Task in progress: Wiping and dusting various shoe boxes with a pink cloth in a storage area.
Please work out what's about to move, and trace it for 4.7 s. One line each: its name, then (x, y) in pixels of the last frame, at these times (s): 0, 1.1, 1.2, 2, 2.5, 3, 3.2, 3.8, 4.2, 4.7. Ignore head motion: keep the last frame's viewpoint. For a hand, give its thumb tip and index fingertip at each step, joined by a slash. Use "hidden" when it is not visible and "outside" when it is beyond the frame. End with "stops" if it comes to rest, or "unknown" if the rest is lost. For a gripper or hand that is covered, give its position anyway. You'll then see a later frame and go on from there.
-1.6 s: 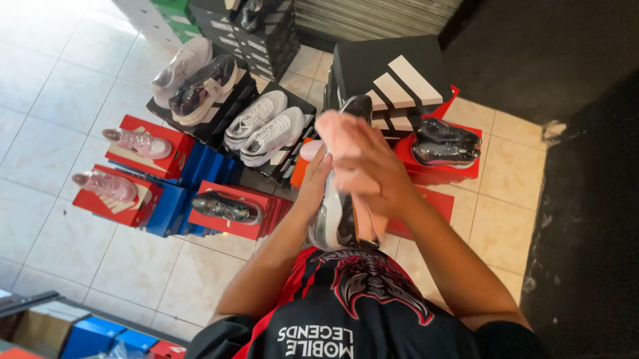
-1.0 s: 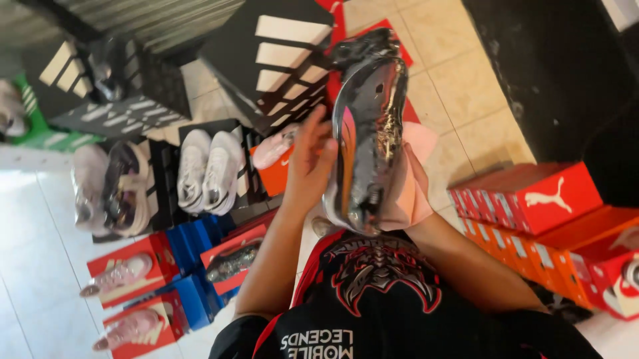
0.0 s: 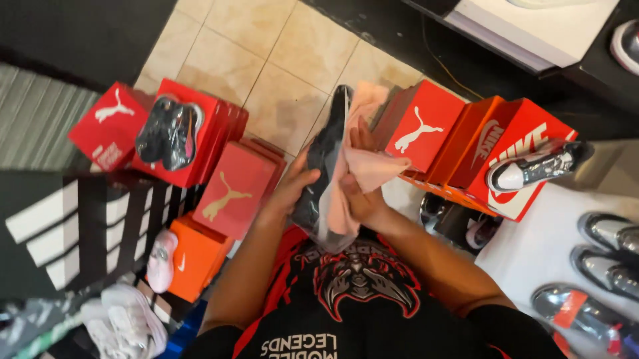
pink cloth: (361, 160) (452, 163) (429, 184) (367, 179) (398, 157) (398, 159) (399, 161) (453, 151) (409, 117) (268, 219)
plastic-wrapped black sneaker with white sole: (326, 165) (393, 141) (394, 143) (420, 123) (421, 111) (435, 107) stops
left hand: (322, 174)/(320, 141) (364, 136)/(418, 135) (366, 136)/(415, 144) (406, 120)/(425, 138) (410, 116)/(426, 128) (418, 118)/(443, 112) (414, 115)/(433, 106) (342, 99)/(342, 77) (302, 155)/(292, 140) (245, 317)/(235, 311)
right hand: (351, 159)/(353, 126) (458, 136)/(435, 119) (433, 151)/(422, 142) (385, 177)/(379, 175) (397, 154)/(394, 157) (400, 159)/(400, 158) (402, 159)/(403, 158) (460, 145)/(463, 145) (411, 111)/(412, 105) (259, 219)/(258, 206)

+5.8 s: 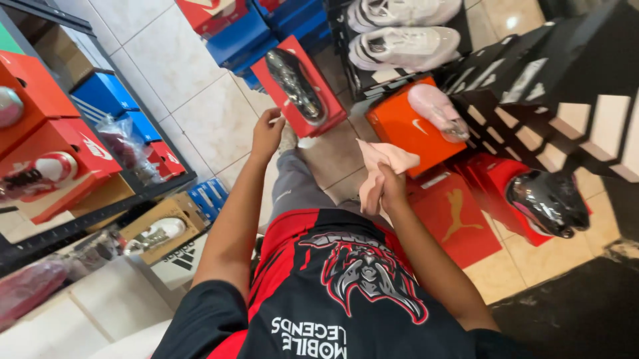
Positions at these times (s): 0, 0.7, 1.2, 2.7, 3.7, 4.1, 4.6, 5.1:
pink cloth: (381, 168) (317, 139) (389, 184) (320, 142) (489, 286) (487, 250) (495, 246) (532, 260)
plastic-wrapped black sneaker with gray sole: (296, 86) (297, 100) (376, 139) (421, 136) stops
red Puma shoe box with white logo: (298, 88) (298, 88) (298, 88) (308, 96) (466, 234) (479, 236) stops
left hand: (284, 120)/(281, 110) (277, 77)/(275, 71) (353, 115)/(354, 100) (295, 71)/(286, 60) (452, 204)/(437, 192) (458, 193)/(446, 190) (440, 180)/(437, 180) (468, 216)/(461, 189)
right hand: (378, 163)/(384, 158) (329, 123)/(327, 126) (404, 174)/(401, 173) (328, 124)/(338, 127) (500, 286)/(497, 281) (464, 236)/(490, 229) (488, 228)/(510, 237) (523, 248)/(528, 238)

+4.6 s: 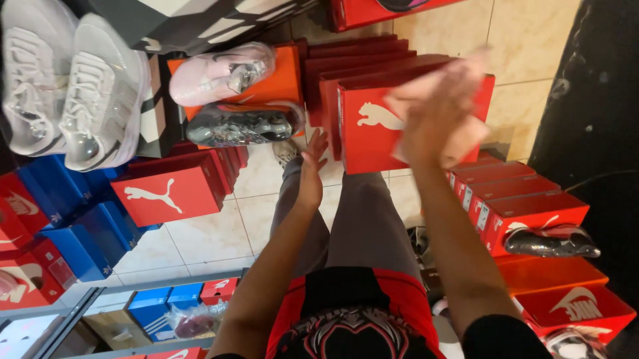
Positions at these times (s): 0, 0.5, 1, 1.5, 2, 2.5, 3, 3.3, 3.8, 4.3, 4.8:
pink cloth: (439, 108) (481, 90) (418, 85) (386, 88) (376, 88) (373, 89) (433, 97) (415, 128) (424, 136) (436, 137) (479, 124)
red Puma shoe box with white logo: (411, 122) (408, 126) (407, 133) (408, 136) (415, 131) (419, 134) (416, 133) (414, 132) (414, 132) (414, 132) (418, 127)
left hand: (301, 154)/(315, 131) (370, 136)/(335, 117) (359, 135)/(330, 125) (362, 139)/(334, 128) (367, 136)/(338, 126) (368, 133)/(338, 122) (347, 141)/(325, 120) (317, 167)/(295, 132) (288, 184)/(281, 138) (325, 157)/(315, 120) (350, 125)/(326, 104)
right hand: (411, 101)/(442, 76) (456, 92)/(450, 71) (413, 108)/(376, 82) (398, 114)/(374, 98) (385, 116)/(358, 92) (375, 120)/(352, 90) (386, 122)/(390, 89) (386, 155)/(380, 130) (391, 146)/(401, 117) (397, 143)/(415, 114) (433, 129)/(457, 100)

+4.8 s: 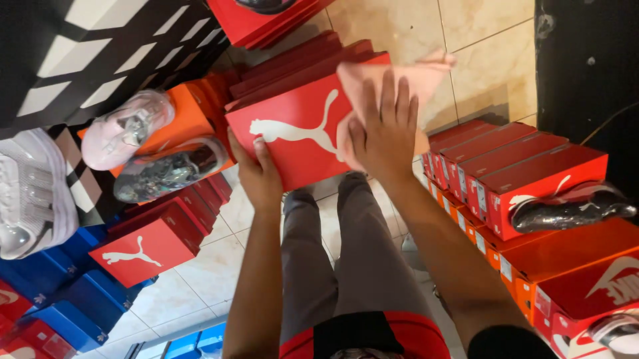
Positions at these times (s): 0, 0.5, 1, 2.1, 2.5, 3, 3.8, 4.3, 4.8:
pink cloth: (389, 100) (380, 122) (384, 112) (392, 87) (367, 110) (258, 127) (243, 122) (242, 116) (242, 107)
red Puma shoe box with white logo: (312, 125) (317, 121) (318, 122) (311, 130) (304, 128) (320, 129) (327, 123) (326, 124) (328, 119)
left hand: (253, 141)/(225, 127) (254, 140)/(227, 134) (254, 141)/(230, 135) (259, 139)/(235, 132) (244, 142)/(232, 126) (286, 150)/(256, 127) (249, 136)/(238, 120) (246, 126)/(235, 113) (249, 115)/(233, 100)
right hand: (345, 119)/(355, 81) (365, 110)/(380, 78) (375, 101)/(372, 105) (383, 78)/(384, 64) (335, 139)/(343, 102) (311, 114)/(314, 72) (315, 124)/(335, 67) (318, 125)/(335, 71) (321, 124)/(337, 71)

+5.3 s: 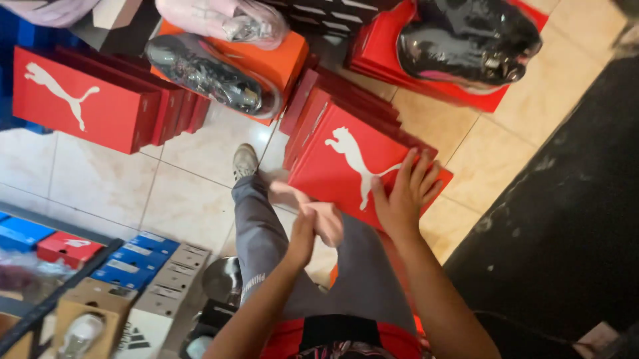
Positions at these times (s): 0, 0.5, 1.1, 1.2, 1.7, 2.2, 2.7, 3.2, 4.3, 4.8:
pink cloth: (315, 211) (361, 225) (460, 92) (404, 56) (414, 70) (428, 85) (471, 107) (470, 107) (397, 81) (396, 84)
red Puma shoe box with white logo: (364, 168) (382, 169) (400, 137) (401, 128) (405, 134) (387, 136) (381, 133) (387, 132) (392, 143) (394, 145)
left hand: (312, 203)/(312, 201) (369, 238)/(373, 209) (459, 114)/(476, 80) (429, 82)/(426, 43) (446, 96)/(431, 57) (457, 111)/(460, 68) (485, 140)/(499, 102) (480, 144)/(497, 107) (437, 108)/(430, 66) (431, 105)/(422, 63)
right hand: (375, 176)/(415, 145) (503, 151)/(464, 135) (489, 144)/(495, 106) (486, 145)/(493, 109) (497, 154)/(496, 120) (480, 157)/(487, 123) (486, 155)/(482, 121) (490, 152)/(484, 113) (489, 155)/(493, 119) (490, 156)/(494, 121)

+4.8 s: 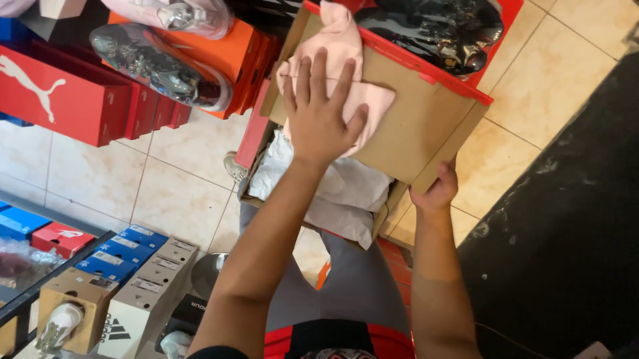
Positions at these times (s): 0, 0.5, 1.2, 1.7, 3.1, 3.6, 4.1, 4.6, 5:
pink cloth: (334, 85) (329, 79) (191, 295) (244, 217) (346, 235) (339, 234) (307, 227) (199, 175) (183, 148)
red Puma shoe box with white logo: (344, 150) (342, 148) (318, 195) (334, 183) (378, 231) (374, 227) (387, 213) stops
left hand: (373, 107)/(359, 63) (363, 106)/(354, 64) (235, 271)/(210, 283) (266, 186)/(263, 186) (352, 226)/(349, 226) (343, 225)/(341, 223) (310, 212)/(314, 208) (167, 171)/(186, 164) (93, 141)/(94, 134)
right hand: (441, 163)/(448, 126) (440, 163)/(449, 124) (433, 220)/(414, 195) (382, 214)/(393, 195) (398, 245)/(413, 241) (394, 237)/(409, 245) (334, 225)/(336, 214) (193, 186)/(217, 165) (186, 150)/(197, 136)

